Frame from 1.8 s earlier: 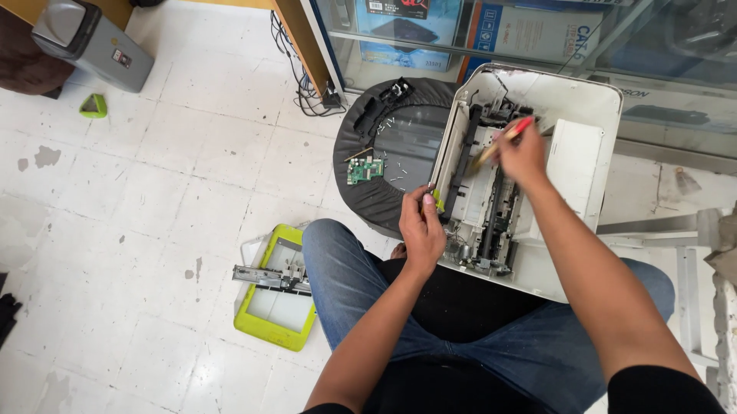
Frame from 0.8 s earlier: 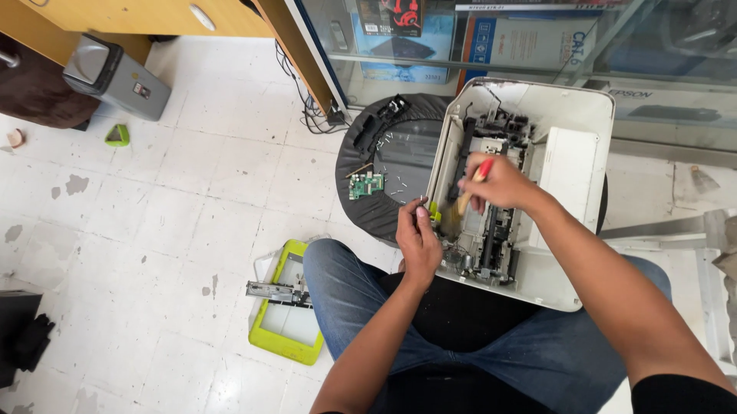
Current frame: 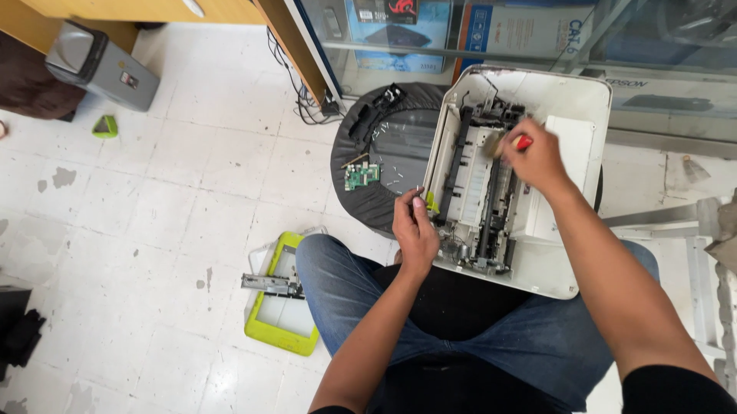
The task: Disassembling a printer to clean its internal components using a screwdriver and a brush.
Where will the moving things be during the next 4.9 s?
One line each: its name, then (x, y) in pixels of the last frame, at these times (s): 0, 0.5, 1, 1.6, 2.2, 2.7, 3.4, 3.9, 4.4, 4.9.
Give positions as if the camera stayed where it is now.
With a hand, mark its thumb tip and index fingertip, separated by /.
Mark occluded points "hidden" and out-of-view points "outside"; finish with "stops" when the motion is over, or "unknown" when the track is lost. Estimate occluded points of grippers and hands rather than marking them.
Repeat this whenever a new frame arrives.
wooden paintbrush with red tip: (504, 145) (518, 147) (531, 153) (531, 148) (498, 147) (516, 158) (512, 178) (677, 219) (461, 249) (429, 225)
red and yellow screwdriver: (415, 195) (415, 194) (416, 194) (416, 198) (415, 200) (413, 199) (416, 199) (453, 212) (436, 222) (420, 232)
left hand: (414, 201)/(420, 191) (414, 202)/(420, 192) (415, 201)/(420, 192) (416, 202)/(421, 192) (413, 203)/(419, 193) (412, 202)/(418, 193) (415, 202)/(420, 193) (471, 208)/(467, 200) (465, 229)/(465, 239) (441, 217)/(435, 222)
right hand: (495, 159)/(500, 154) (518, 153)/(521, 147) (523, 157)/(527, 154) (525, 152)/(535, 148) (504, 159)/(506, 152) (503, 159)/(509, 147) (504, 164)/(512, 160) (727, 206)/(722, 211) (486, 301)/(490, 263) (577, 213)/(553, 199)

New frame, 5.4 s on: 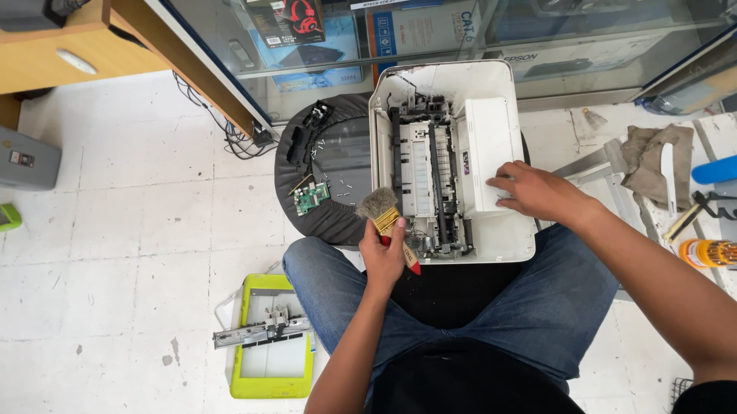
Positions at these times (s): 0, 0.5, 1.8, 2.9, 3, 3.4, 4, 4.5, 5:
wooden paintbrush with red tip: (391, 230) (390, 230) (391, 233) (355, 248) (332, 258) (316, 267) (314, 264) stops
red and yellow screwdriver: (385, 239) (382, 239) (383, 241) hidden hidden (313, 275) stops
bunch of small screws: hidden hidden (502, 186) (497, 160) (487, 158) (379, 144) (335, 170) stops
left hand: (404, 219)/(395, 228) (401, 219)/(394, 226) (402, 221)/(395, 228) (355, 235)/(359, 239) (329, 247)/(335, 250) (318, 253)/(319, 261) (317, 253)/(316, 262) (315, 251)/(316, 260) (319, 249)/(319, 255)
right hand: (501, 203)/(496, 186) (504, 186)/(500, 185) (507, 189)/(503, 187) (501, 166)/(497, 161) (490, 164)/(487, 158) (380, 151)/(377, 138) (338, 171)/(334, 168) (339, 169)/(331, 167) (364, 134)/(358, 127)

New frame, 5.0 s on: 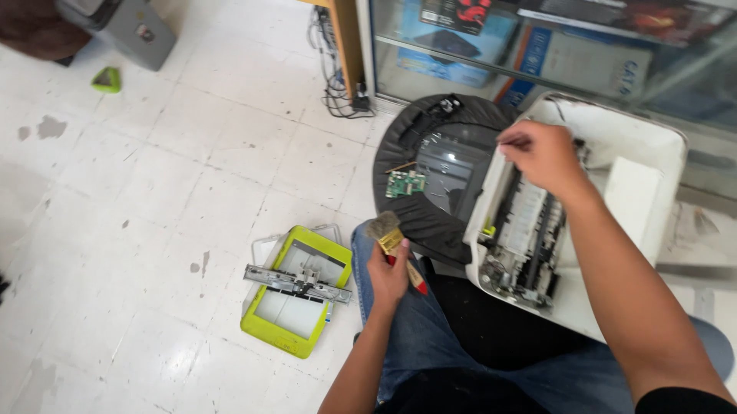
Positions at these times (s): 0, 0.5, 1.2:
right hand: (504, 150)/(501, 141) (642, 271)/(640, 260) (625, 265)/(620, 254)

